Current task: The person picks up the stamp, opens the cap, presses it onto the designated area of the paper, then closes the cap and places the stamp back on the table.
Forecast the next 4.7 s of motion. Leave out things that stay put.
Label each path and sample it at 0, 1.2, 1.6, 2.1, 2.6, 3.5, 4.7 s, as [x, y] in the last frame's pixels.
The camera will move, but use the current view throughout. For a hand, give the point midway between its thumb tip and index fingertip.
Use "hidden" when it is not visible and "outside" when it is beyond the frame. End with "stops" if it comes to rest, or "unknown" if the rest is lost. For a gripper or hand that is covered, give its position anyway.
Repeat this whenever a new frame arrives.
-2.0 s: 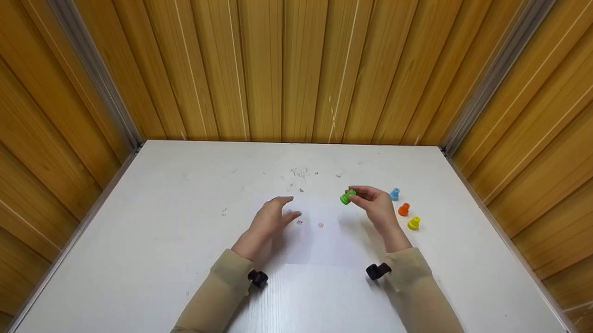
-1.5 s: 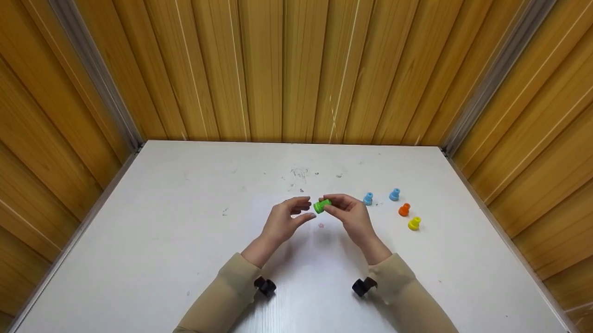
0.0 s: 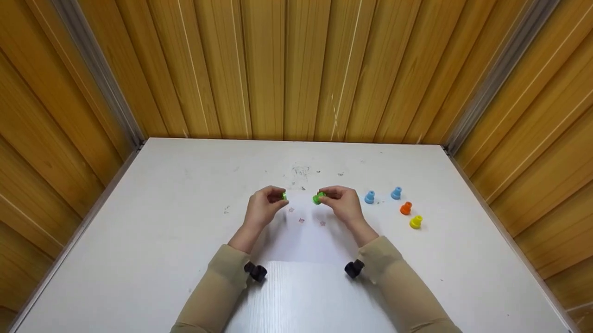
green stamp: [319, 197] [314, 208] [314, 207] [313, 207] [316, 199] [316, 204] [319, 204]
green stamp cap: [284, 197] [282, 198] [282, 198] [282, 197] [282, 196] [308, 205] [314, 206]
left hand: [291, 200] [289, 202] [289, 202] [289, 202] [290, 200] [314, 208] [309, 209]
right hand: [324, 199] [317, 212] [317, 213] [317, 213] [319, 203] [322, 206] [327, 206]

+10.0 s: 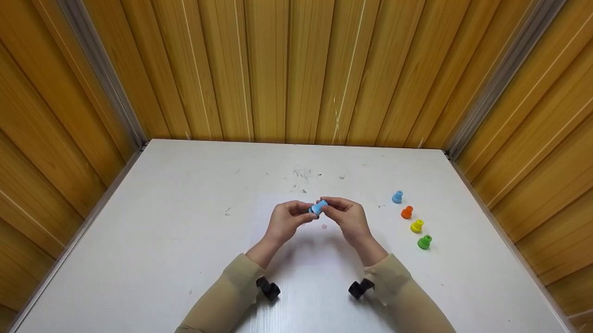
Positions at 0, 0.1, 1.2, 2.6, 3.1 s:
light blue stamp: [320, 206] [324, 204] [340, 219] [340, 219] [340, 196]
light blue stamp cap: [315, 210] [312, 210] [291, 197] [286, 194] [298, 199]
left hand: [320, 215] [319, 214] [297, 199] [293, 196] [305, 202]
right hand: [326, 206] [330, 204] [344, 221] [344, 222] [344, 199]

